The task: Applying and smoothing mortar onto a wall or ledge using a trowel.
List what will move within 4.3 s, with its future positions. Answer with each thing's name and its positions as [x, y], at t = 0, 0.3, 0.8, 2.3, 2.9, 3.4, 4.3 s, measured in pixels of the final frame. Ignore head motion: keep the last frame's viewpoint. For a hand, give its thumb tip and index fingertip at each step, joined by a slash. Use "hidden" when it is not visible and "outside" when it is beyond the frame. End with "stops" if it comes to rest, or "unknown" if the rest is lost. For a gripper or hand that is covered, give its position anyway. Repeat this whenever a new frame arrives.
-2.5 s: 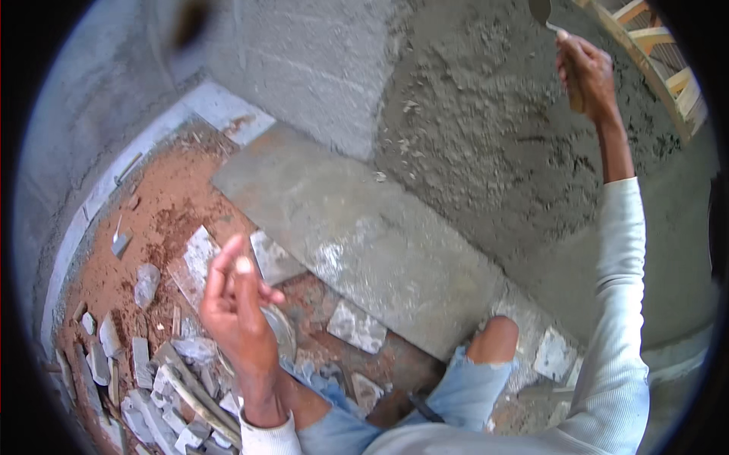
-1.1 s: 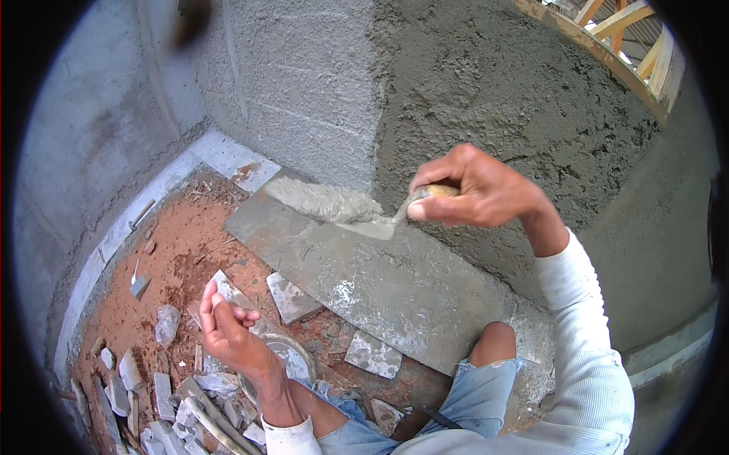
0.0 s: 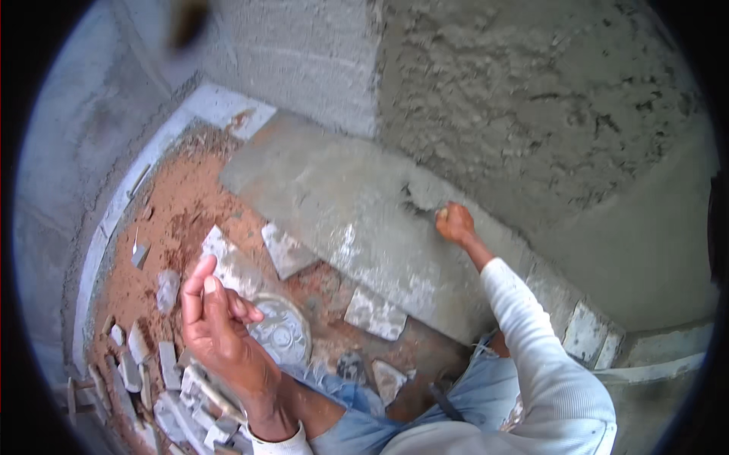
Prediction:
metal trowel with wooden handle: [431, 205] [435, 164] [312, 58] [447, 263] [494, 271] [463, 238] [425, 179]
left hand: [209, 281]/[211, 259] [207, 257]/[209, 242] [151, 300]/[152, 280] [350, 276]/[346, 256] [341, 288]/[330, 260] [321, 318]/[306, 284] [324, 389]/[298, 341]
right hand: [443, 209]/[446, 206] [461, 171]/[471, 165] [404, 31]/[418, 69] [453, 281]/[455, 283] [488, 276]/[487, 284] [464, 230]/[463, 240] [429, 203]/[433, 200]

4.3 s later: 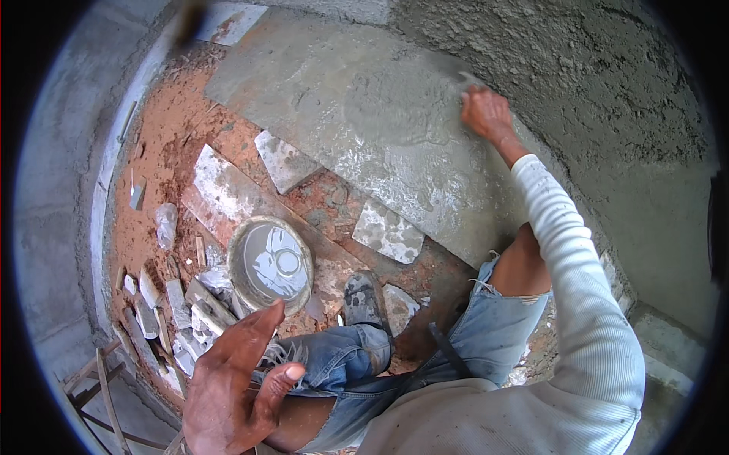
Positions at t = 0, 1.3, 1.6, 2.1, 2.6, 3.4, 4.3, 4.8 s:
metal trowel with wooden handle: [458, 76] [446, 155] [489, 150] [510, 272] [485, 219] [529, 268] [486, 138] [561, 258]
left hand: [313, 376]/[281, 308] [326, 325]/[308, 254] [325, 275]/[314, 216] [304, 282]/[294, 219] [313, 261]/[297, 200] [309, 242]/[306, 195] [318, 273]/[312, 212] [337, 239]/[331, 186]
right hand: [462, 105]/[467, 102] [445, 161]/[450, 171] [502, 168]/[506, 170] [539, 254]/[534, 249] [509, 214]/[510, 210] [566, 252]/[560, 255] [499, 149]/[506, 150] [586, 253]/[578, 256]

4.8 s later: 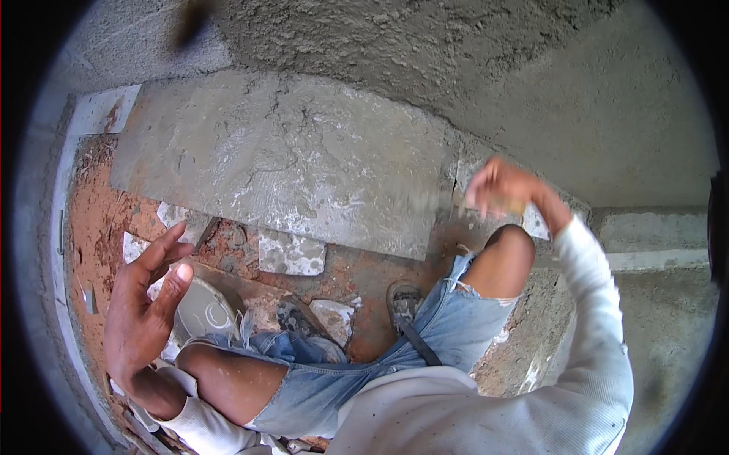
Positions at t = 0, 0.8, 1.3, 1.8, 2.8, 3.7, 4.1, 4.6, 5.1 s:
metal trowel with wooden handle: [451, 204] [306, 132] [373, 203] [411, 105] [314, 165] [282, 199] [290, 113] [358, 190] [459, 90]
left hand: [184, 273]/[174, 232] [192, 327]/[172, 276] [139, 278]/[133, 245] [161, 283]/[151, 245] [104, 267]/[94, 241] [124, 276]/[119, 250] [118, 274]/[116, 249] [122, 258]/[120, 235] [127, 226]/[129, 207]
right hand: [475, 186]/[470, 193] [314, 135]/[324, 130] [419, 175]/[425, 173] [439, 111]/[438, 113] [359, 141]/[374, 133] [297, 194]/[306, 192] [311, 112]/[324, 106] [432, 106]/[424, 136] [488, 100]/[486, 104]

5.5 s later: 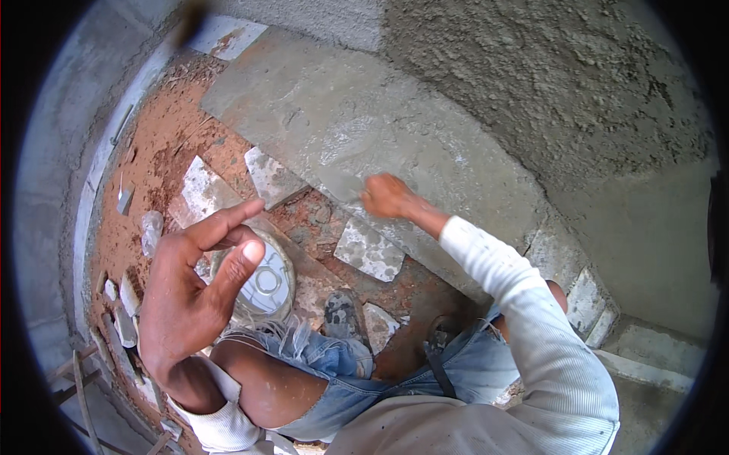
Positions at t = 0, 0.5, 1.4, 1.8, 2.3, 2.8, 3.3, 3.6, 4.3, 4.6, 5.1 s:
metal trowel with wooden handle: [354, 190] [328, 169] [465, 142] [500, 126] [606, 75] [527, 201] [478, 136] [536, 162] [634, 181] [489, 205] [529, 146]
left hand: [263, 247]/[255, 205] [238, 248]/[232, 213] [259, 245]/[253, 207] [253, 194]/[253, 171] [233, 191]/[237, 171] [257, 193]/[257, 171] [262, 259]/[257, 222] [286, 188]/[284, 162] [305, 194]/[300, 165] [287, 236]/[275, 202] [300, 211]/[295, 179]
right hand: [368, 195]/[378, 192] [342, 166]/[352, 158] [481, 153]/[482, 155] [531, 147]/[537, 138] [669, 106]/[641, 97] [548, 214]/[548, 208] [493, 149]/[500, 147] [567, 180]/[575, 181] [650, 194]/[642, 193] [501, 205]/[504, 208] [548, 165]/[554, 165]

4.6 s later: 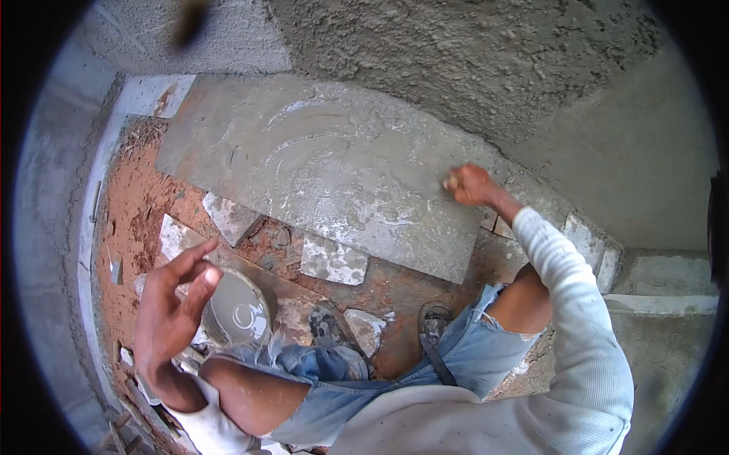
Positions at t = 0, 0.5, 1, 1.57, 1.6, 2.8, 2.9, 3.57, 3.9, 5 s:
metal trowel with wooden handle: [441, 185] [455, 114] [554, 226] [406, 193] [392, 185] [609, 134] [689, 109] [533, 157] [619, 126] [453, 199]
left hand: [218, 272]/[210, 245] [226, 248]/[222, 221] [250, 216]/[246, 194] [244, 249]/[239, 221] [239, 257]/[234, 228] [265, 225]/[260, 197] [268, 232]/[262, 206] [266, 243]/[256, 217] [279, 212]/[272, 193] [250, 259]/[246, 230]
right hand: [452, 182]/[458, 183] [481, 127]/[489, 124] [592, 204]/[585, 208] [426, 192]/[431, 191] [415, 181]/[420, 181] [638, 151]/[628, 153] [680, 123]/[669, 120] [552, 167]/[554, 168] [633, 145]/[631, 148] [475, 197]/[476, 193]

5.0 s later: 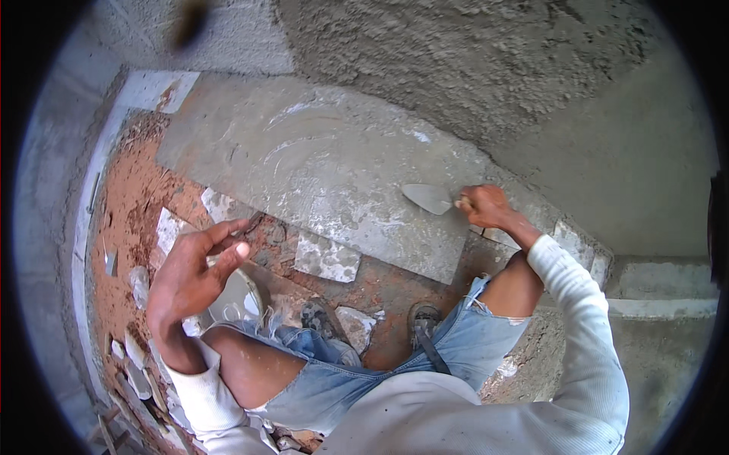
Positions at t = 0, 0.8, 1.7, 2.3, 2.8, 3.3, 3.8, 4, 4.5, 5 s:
metal trowel with wooden handle: [442, 201] [411, 108] [569, 138] [357, 112] [398, 84] [566, 19] [493, 173] [377, 189] [304, 111] [381, 138]
left hand: [245, 251]/[242, 225] [216, 255]/[211, 230] [232, 230]/[230, 209] [220, 322]/[208, 288] [217, 240]/[213, 216] [218, 217]/[216, 199] [229, 226]/[228, 207] [223, 260]/[220, 235] [231, 306]/[220, 270] [234, 276]/[225, 244]
right hand: [463, 200]/[464, 197] [443, 109]/[453, 103] [588, 139]/[585, 148] [369, 118]/[377, 118] [442, 84]/[464, 86] [657, 51]/[631, 50] [508, 171]/[515, 181] [390, 192]/[395, 196] [310, 114]/[313, 120] [383, 140]/[382, 147]

